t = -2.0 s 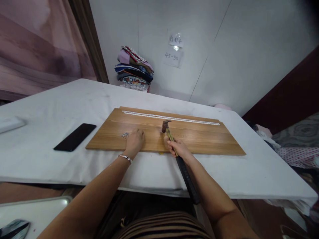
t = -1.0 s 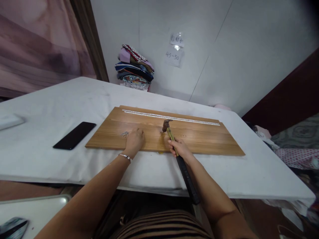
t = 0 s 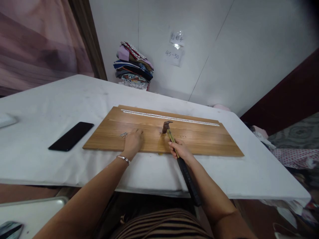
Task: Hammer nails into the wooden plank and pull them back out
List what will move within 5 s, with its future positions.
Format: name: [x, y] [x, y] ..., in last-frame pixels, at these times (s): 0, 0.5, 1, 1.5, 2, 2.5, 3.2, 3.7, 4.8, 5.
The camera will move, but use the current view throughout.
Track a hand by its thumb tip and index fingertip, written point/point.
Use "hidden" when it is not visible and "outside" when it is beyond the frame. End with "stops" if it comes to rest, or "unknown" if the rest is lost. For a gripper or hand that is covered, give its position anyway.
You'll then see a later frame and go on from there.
claw hammer with yellow and black handle: [180, 161] [181, 161] [181, 160] [182, 160] [182, 160] [181, 159] [194, 155] [198, 152] stops
left hand: [141, 134]/[143, 134] [140, 134]/[142, 133] [142, 135]/[143, 135] [141, 134]/[143, 135] [141, 135]/[143, 135] [142, 134]/[143, 134] [138, 138]/[138, 139] [137, 137]/[138, 139] [161, 132]/[161, 134] [161, 132]/[161, 134]
right hand: [168, 143]/[170, 143] [167, 143]/[169, 144] [168, 143]/[169, 143] [169, 142]/[170, 143] [168, 142]/[170, 141] [167, 142]/[169, 141] [183, 138]/[183, 136] [191, 136]/[189, 135] stops

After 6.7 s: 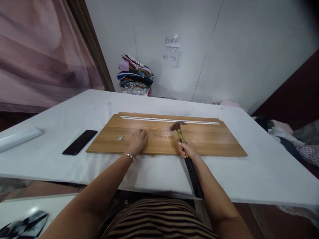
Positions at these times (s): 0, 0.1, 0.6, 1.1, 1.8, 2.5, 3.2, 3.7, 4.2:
claw hammer with yellow and black handle: [188, 158] [185, 160] [177, 161] stops
right hand: [177, 144]/[178, 141] [173, 145]/[175, 144] [163, 145]/[168, 146] stops

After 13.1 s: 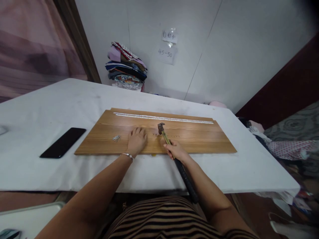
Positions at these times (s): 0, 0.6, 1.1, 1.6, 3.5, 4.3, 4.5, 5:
claw hammer with yellow and black handle: [176, 160] [177, 161] [177, 160] [177, 160] [158, 153] [136, 161] stops
left hand: [145, 134]/[146, 132] [145, 134]/[146, 132] [145, 134]/[145, 132] [145, 134]/[145, 132] [159, 127]/[159, 131] [155, 131]/[155, 136] stops
right hand: [163, 146]/[166, 147] [162, 146]/[166, 147] [163, 145]/[167, 147] [162, 145]/[165, 146] [151, 136]/[149, 132] [195, 131]/[196, 131] stops

